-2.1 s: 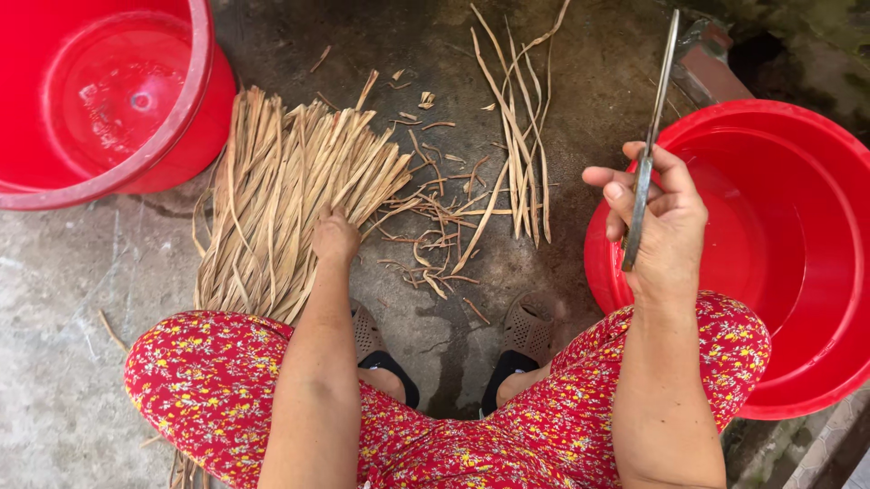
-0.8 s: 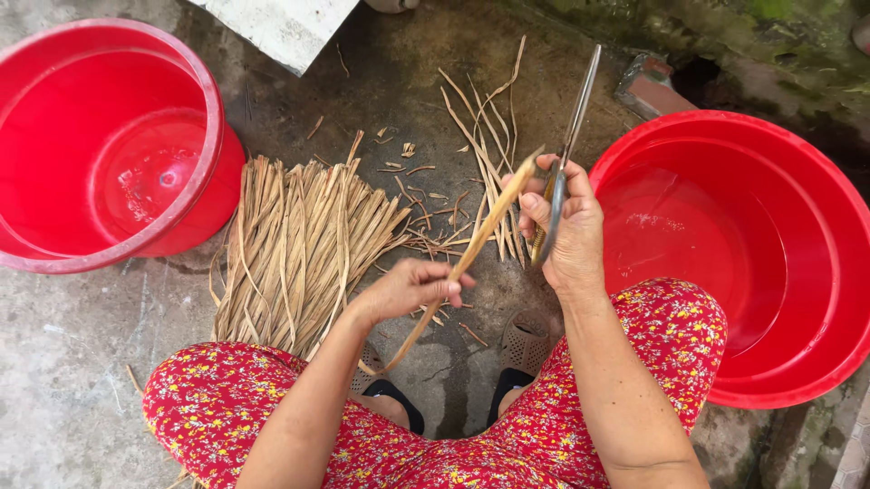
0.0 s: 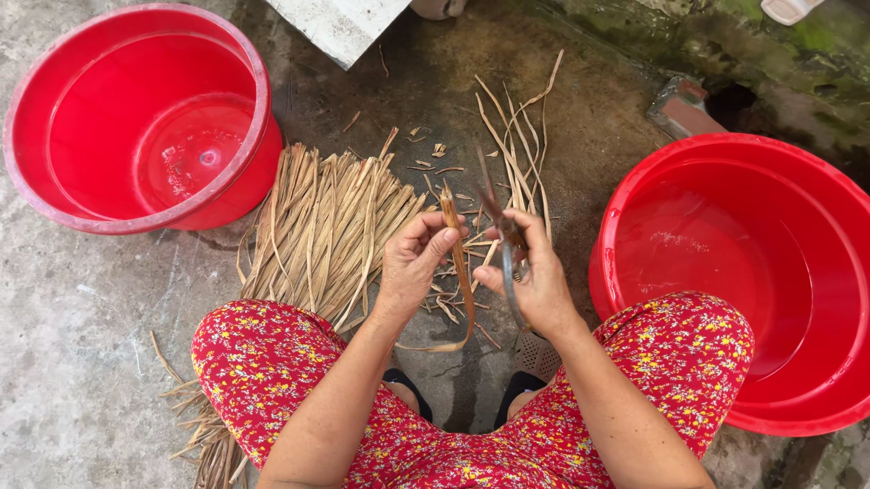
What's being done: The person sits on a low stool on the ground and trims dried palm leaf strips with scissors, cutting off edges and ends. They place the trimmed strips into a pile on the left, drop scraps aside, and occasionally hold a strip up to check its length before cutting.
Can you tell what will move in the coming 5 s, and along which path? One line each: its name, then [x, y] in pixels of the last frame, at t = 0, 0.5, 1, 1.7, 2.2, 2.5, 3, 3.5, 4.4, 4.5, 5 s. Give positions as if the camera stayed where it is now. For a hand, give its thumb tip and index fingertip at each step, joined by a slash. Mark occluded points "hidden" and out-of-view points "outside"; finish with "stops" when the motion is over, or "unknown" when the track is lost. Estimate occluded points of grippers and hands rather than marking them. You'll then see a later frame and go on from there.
large metal scissors: [503, 228] [474, 241] [471, 239] [646, 183] [566, 202] [548, 203] [490, 228] [459, 239] [493, 212] [515, 186] [583, 145]
dried palm leaf strip: [470, 326] [471, 342] [467, 343] [540, 239] [401, 246] [375, 260] [417, 267] [404, 261] [485, 182] [510, 171] [507, 185]
left hand: [452, 231]/[458, 221] [452, 235]/[454, 228] [452, 235]/[453, 231] [512, 294]/[525, 299] [320, 190]/[336, 181] [363, 213]/[382, 216] [422, 271]/[428, 284] [399, 234]/[416, 245] [313, 202]/[318, 189] [315, 203]/[318, 191] [381, 226]/[366, 214]
right hand: [473, 272]/[504, 213] [452, 286]/[479, 225] [456, 281]/[474, 238] [589, 209]/[605, 185] [547, 229]/[559, 198] [531, 235]/[554, 190] [482, 262]/[493, 222] [447, 284]/[452, 243] [473, 224]/[487, 197] [501, 200]/[514, 177] [561, 163]/[576, 149]

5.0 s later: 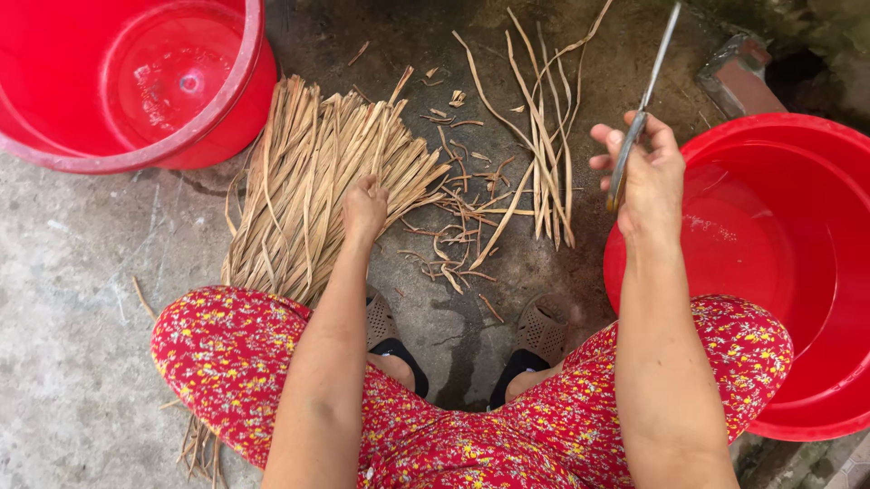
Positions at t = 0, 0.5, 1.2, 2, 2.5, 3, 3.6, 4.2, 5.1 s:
large metal scissors: [642, 111] [667, 157] [713, 169] [514, 221] [506, 223] [507, 216] [687, 164] [573, 181] [534, 191]
dried palm leaf strip: hidden hidden [499, 244] [480, 288] [487, 297] [485, 291] [570, 219] [415, 230] [439, 242]
left hand: [390, 182]/[373, 166] [398, 196]/[386, 179] [495, 253]/[494, 239] [476, 205]/[481, 201] [482, 209]/[485, 208] [477, 207]/[480, 207] [485, 217]/[514, 223] [398, 175]/[417, 172] [449, 263]/[454, 267]
right hand: [613, 131]/[631, 114] [640, 185]/[653, 163] [647, 188]/[675, 161] [493, 268]/[513, 202] [484, 272]/[506, 213] [483, 263]/[498, 213] [636, 193]/[644, 164] [555, 222]/[583, 178] [524, 225]/[524, 203]

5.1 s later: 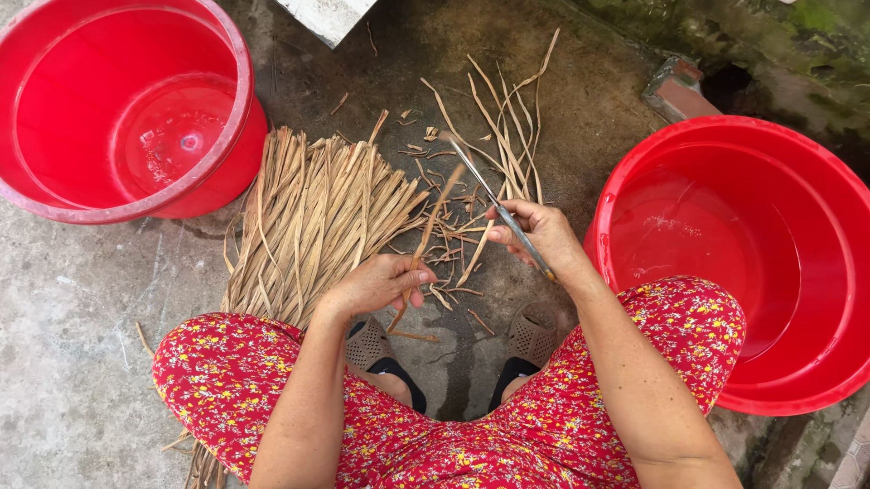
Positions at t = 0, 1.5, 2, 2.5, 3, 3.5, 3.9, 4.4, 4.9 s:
large metal scissors: [496, 204] [591, 139] [576, 145] [636, 118] [521, 185] [455, 214] [452, 221] [457, 215] [589, 149]
dried palm leaf strip: hidden hidden [379, 211] [462, 251] [439, 290] [436, 297] [440, 319] [440, 319] [488, 202]
left hand: [426, 276]/[433, 280] [380, 223]/[366, 212] [405, 194]/[399, 190] [456, 254]/[459, 244] [479, 241]/[474, 225] [420, 204]/[419, 201] [425, 209]/[422, 209] [420, 209]/[416, 209] [472, 245]/[488, 255]
right hand: [490, 234]/[489, 216] [566, 168]/[584, 143] [555, 173]/[570, 150] [582, 157]/[601, 125] [477, 220]/[499, 181] [437, 266]/[458, 196] [433, 268]/[451, 211] [437, 256]/[447, 223] [527, 182]/[542, 158]

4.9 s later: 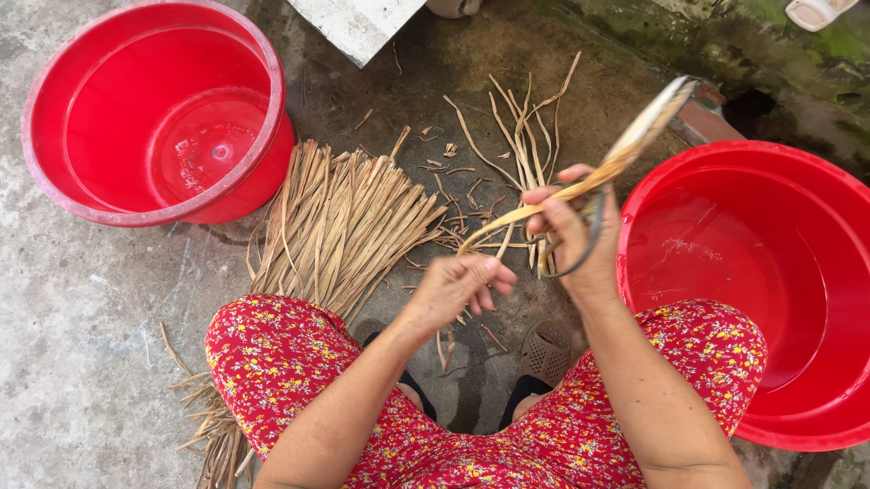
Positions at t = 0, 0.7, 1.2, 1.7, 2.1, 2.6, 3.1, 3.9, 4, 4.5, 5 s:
large metal scissors: [612, 170] [482, 282] [501, 220] [491, 245] [484, 246] [474, 245] [472, 251] [475, 237] [476, 233] [435, 302] [487, 217]
dried palm leaf strip: [510, 217] [328, 218] [368, 233] [388, 265] [400, 256] [411, 284] [383, 256] [397, 267] [383, 268] [369, 237] [448, 159]
left hand: [492, 259]/[507, 269] [279, 187]/[290, 172] [374, 225]/[391, 204] [400, 267]/[422, 259] [403, 261]/[421, 245] [405, 298]/[431, 293] [379, 270]/[405, 265] [383, 284]/[409, 285] [379, 283]/[404, 283] [361, 223]/[371, 211] [287, 205]/[261, 183]
right hand: [549, 200]/[565, 177] [483, 312]/[482, 293] [497, 259]/[488, 224] [491, 293]/[470, 235] [495, 286]/[468, 250] [501, 292]/[459, 257] [491, 290]/[460, 259] [479, 272]/[467, 257] [474, 266]/[467, 253] [410, 326]/[410, 291] [468, 239]/[481, 210]

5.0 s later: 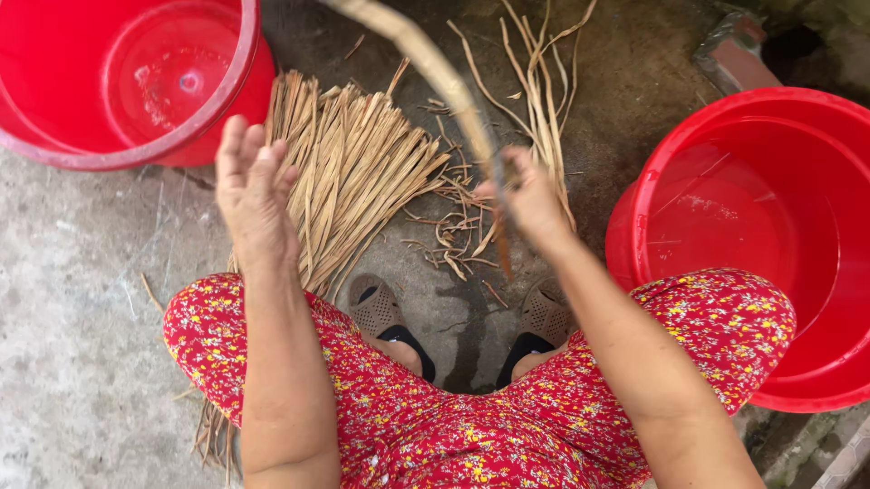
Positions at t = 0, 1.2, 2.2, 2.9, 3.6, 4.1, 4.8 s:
large metal scissors: [498, 166] [614, 111] [606, 168] [552, 184] [524, 188] [505, 204] [507, 200]
dried palm leaf strip: hidden hidden [477, 241] [490, 277] [479, 279] [490, 315] [492, 308]
left hand: [268, 147]/[236, 119] [416, 191]/[409, 176] [484, 236]/[482, 228] [521, 228]/[512, 209] [480, 184]/[482, 177] [483, 190]/[480, 194] [488, 190]/[482, 191]
right hand: [476, 191]/[490, 157] [591, 167]/[619, 135] [573, 197]/[595, 149] [519, 220]/[544, 176] [500, 236]/[530, 177] [484, 248]/[511, 195] [484, 243]/[499, 198]

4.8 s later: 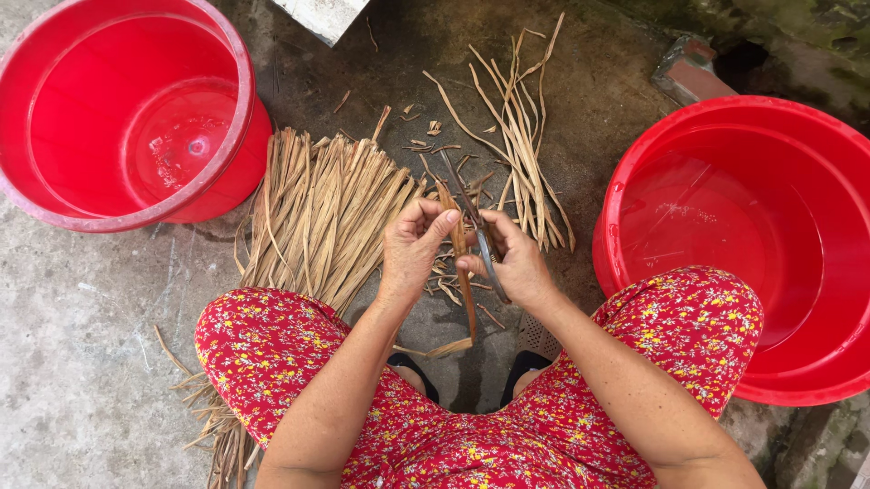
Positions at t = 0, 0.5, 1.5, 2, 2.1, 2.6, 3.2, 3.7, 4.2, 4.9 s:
large metal scissors: [476, 221] [662, 159] [517, 220] [496, 213] [500, 212] [624, 148] [612, 121] [628, 142] [615, 150] [601, 146]
dried palm leaf strip: [472, 323] [549, 200] [401, 317] [394, 327] [393, 327] [421, 230] [545, 73] hidden hidden hidden
left hand: [455, 214]/[452, 215] [467, 230]/[493, 237] [417, 224]/[429, 224] [419, 229]/[429, 232] [415, 226]/[424, 230] [347, 198]/[357, 201] [351, 199]/[345, 188] [382, 216]/[371, 208] [389, 264]/[379, 250] [456, 203]/[459, 199]
right hand: [458, 263]/[470, 220] [620, 170]/[629, 146] [504, 246]/[507, 202] [494, 251]/[491, 222] [493, 246]/[492, 214] [583, 182]/[594, 158] [579, 160]/[597, 126] [596, 177]/[615, 146] [584, 183]/[601, 154] [569, 175]/[590, 150]

